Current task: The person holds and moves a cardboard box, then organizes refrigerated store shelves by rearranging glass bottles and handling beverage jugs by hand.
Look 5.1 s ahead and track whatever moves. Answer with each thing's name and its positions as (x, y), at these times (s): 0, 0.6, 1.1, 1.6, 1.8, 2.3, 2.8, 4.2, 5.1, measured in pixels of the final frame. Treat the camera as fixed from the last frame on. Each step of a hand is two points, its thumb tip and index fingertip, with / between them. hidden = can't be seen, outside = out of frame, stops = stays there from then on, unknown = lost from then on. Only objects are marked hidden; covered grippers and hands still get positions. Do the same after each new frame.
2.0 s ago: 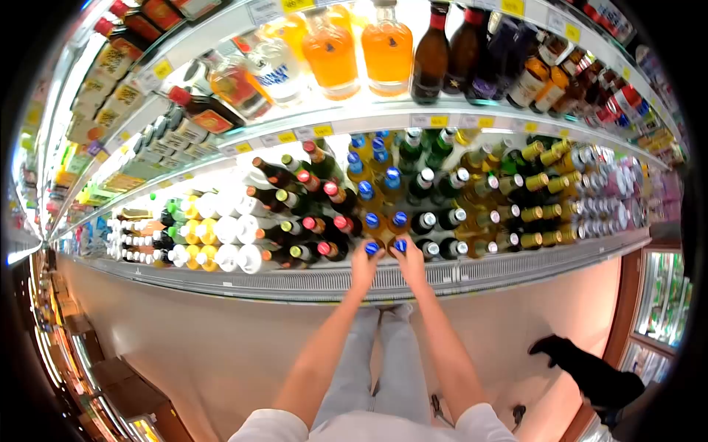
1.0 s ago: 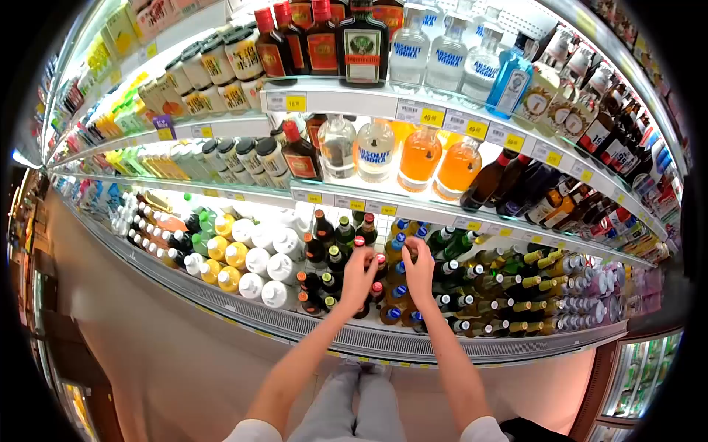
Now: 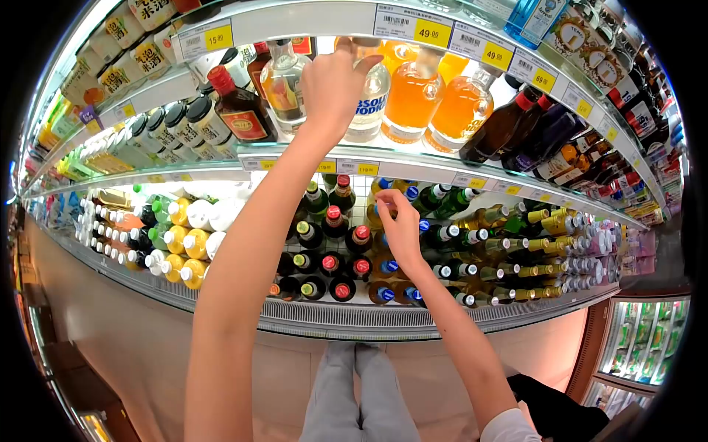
Absolut vodka bottle with blue lettering: (366, 97) (359, 98) (354, 99) stops
clear glass liquor bottle: (284, 87) (284, 87) (296, 95) (298, 95) (299, 93) (299, 91) (294, 95) stops
left hand: (379, 58)/(350, 50) (341, 96)/(321, 80) (294, 50)/(284, 47) (309, 51)/(294, 50) (311, 51)/(293, 49) (290, 56)/(278, 52) (256, 59)/(251, 57) (469, 416)/outside outside
right hand: (381, 203)/(382, 198) (394, 163)/(396, 159) (350, 56)/(368, 46) (346, 56)/(364, 52) (342, 54)/(365, 52) (349, 62)/(365, 58) (362, 100)/(374, 76) (493, 428)/outside (472, 363)/(489, 345)

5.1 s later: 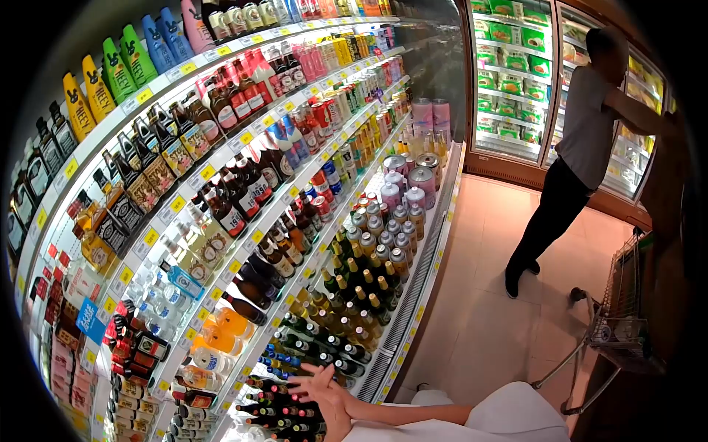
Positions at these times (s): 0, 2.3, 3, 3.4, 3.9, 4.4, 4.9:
left hand: (318, 380)/(331, 397) (355, 376)/(367, 370) unknown
right hand: (330, 377)/(313, 369) (352, 372)/(353, 380) (350, 380)/(369, 395) unknown

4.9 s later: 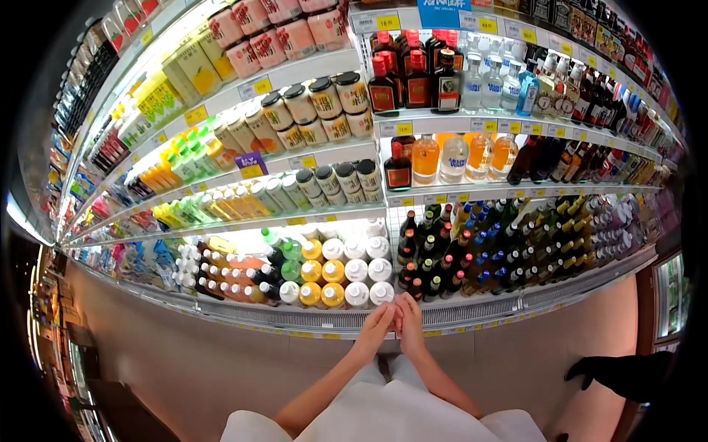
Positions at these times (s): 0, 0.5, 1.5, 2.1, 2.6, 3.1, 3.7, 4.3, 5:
white coconut drink jug with green label: hidden hidden hidden (335, 233) (334, 232) (354, 229) stops
left hand: (390, 309)/(399, 318) (393, 333)/(398, 332) (358, 296)/(354, 284) (332, 225)/(317, 223) (335, 222)/(323, 223) (355, 221)/(342, 222) (385, 224)/(371, 214) stops
right hand: (400, 297)/(400, 309) (395, 321)/(388, 331) (375, 296)/(386, 286) stops

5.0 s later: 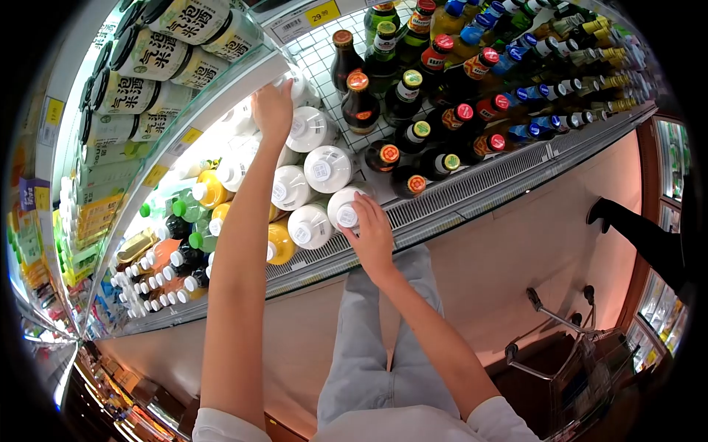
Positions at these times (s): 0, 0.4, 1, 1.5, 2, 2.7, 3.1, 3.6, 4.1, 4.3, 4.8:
left hand: (292, 81)/(267, 78) (288, 80)/(262, 77) (297, 79)/(267, 77) (292, 78)/(275, 79) (291, 81)/(267, 81) (296, 259)/(288, 250) (325, 263)/(310, 253) (297, 299)/(286, 293) (288, 333)/(284, 335) (284, 323)/(260, 310) (235, 294)/(201, 286)
right hand: (346, 225)/(355, 205) (348, 226)/(358, 203) (349, 227)/(357, 203) (346, 226)/(354, 203) (345, 226)/(354, 203) (348, 227)/(350, 201) (342, 224)/(349, 204) (351, 244)/(367, 217) (379, 296)/(383, 285) (369, 306)/(371, 298) (323, 321)/(326, 317)

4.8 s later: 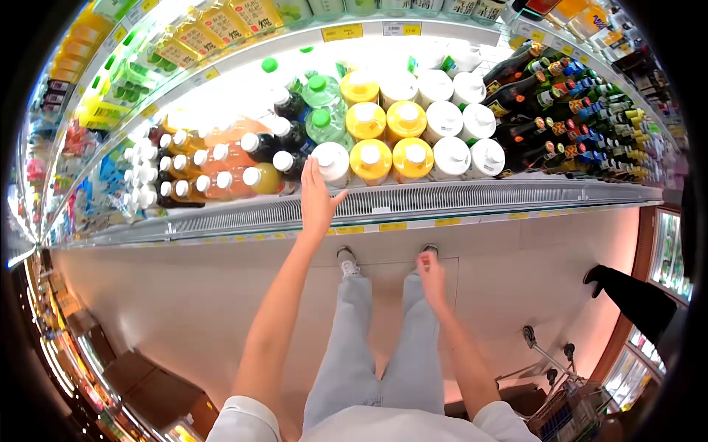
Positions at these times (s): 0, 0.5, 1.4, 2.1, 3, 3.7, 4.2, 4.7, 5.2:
white coconut drink jug with green label: (331, 164) (331, 162) (327, 160) (327, 169) (343, 266) (372, 394) (357, 433) (341, 410) (317, 354)
left hand: (344, 191)/(314, 160) (343, 181)/(313, 152) (336, 236)/(319, 223) (330, 173)/(317, 163) (330, 212)/(331, 216) (372, 400)/(371, 387) outside outside/(325, 432) (278, 381)/(281, 364)
right hand: (419, 260)/(421, 257) (358, 254)/(360, 253) (329, 171)/(337, 156) (361, 234)/(359, 234) (378, 274)/(356, 270) (404, 403)/(384, 380) outside/(369, 412) (359, 435)/(356, 387) (336, 394)/(337, 333)

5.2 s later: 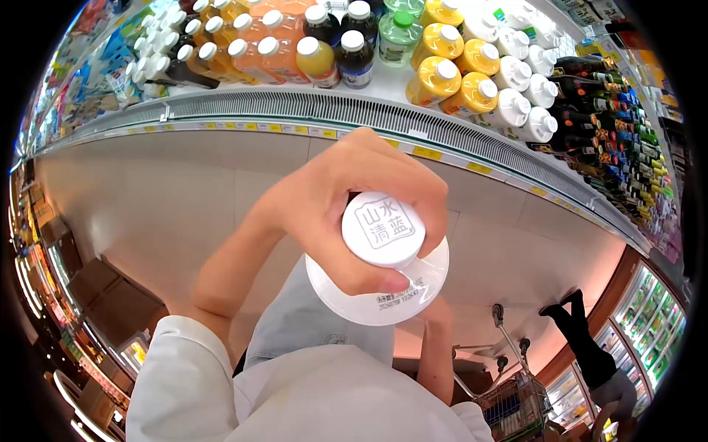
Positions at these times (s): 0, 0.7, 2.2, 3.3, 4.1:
white coconut drink jug with green label: (378, 261) (469, 213) (502, 188) (487, 200) (493, 192)
pale green bottle with green cap: (399, 35) (399, 35) (399, 35) (403, 53) (396, 66)
left hand: (390, 286)/(406, 252) (529, 198)/(535, 167) (537, 175)/(533, 152) (403, 69)/(415, 34) (405, 16)/outside
right hand: (379, 321)/(381, 243) (456, 289)/(441, 201) (500, 257)/(490, 175) (523, 208)/(486, 189) (513, 190)/(494, 178)

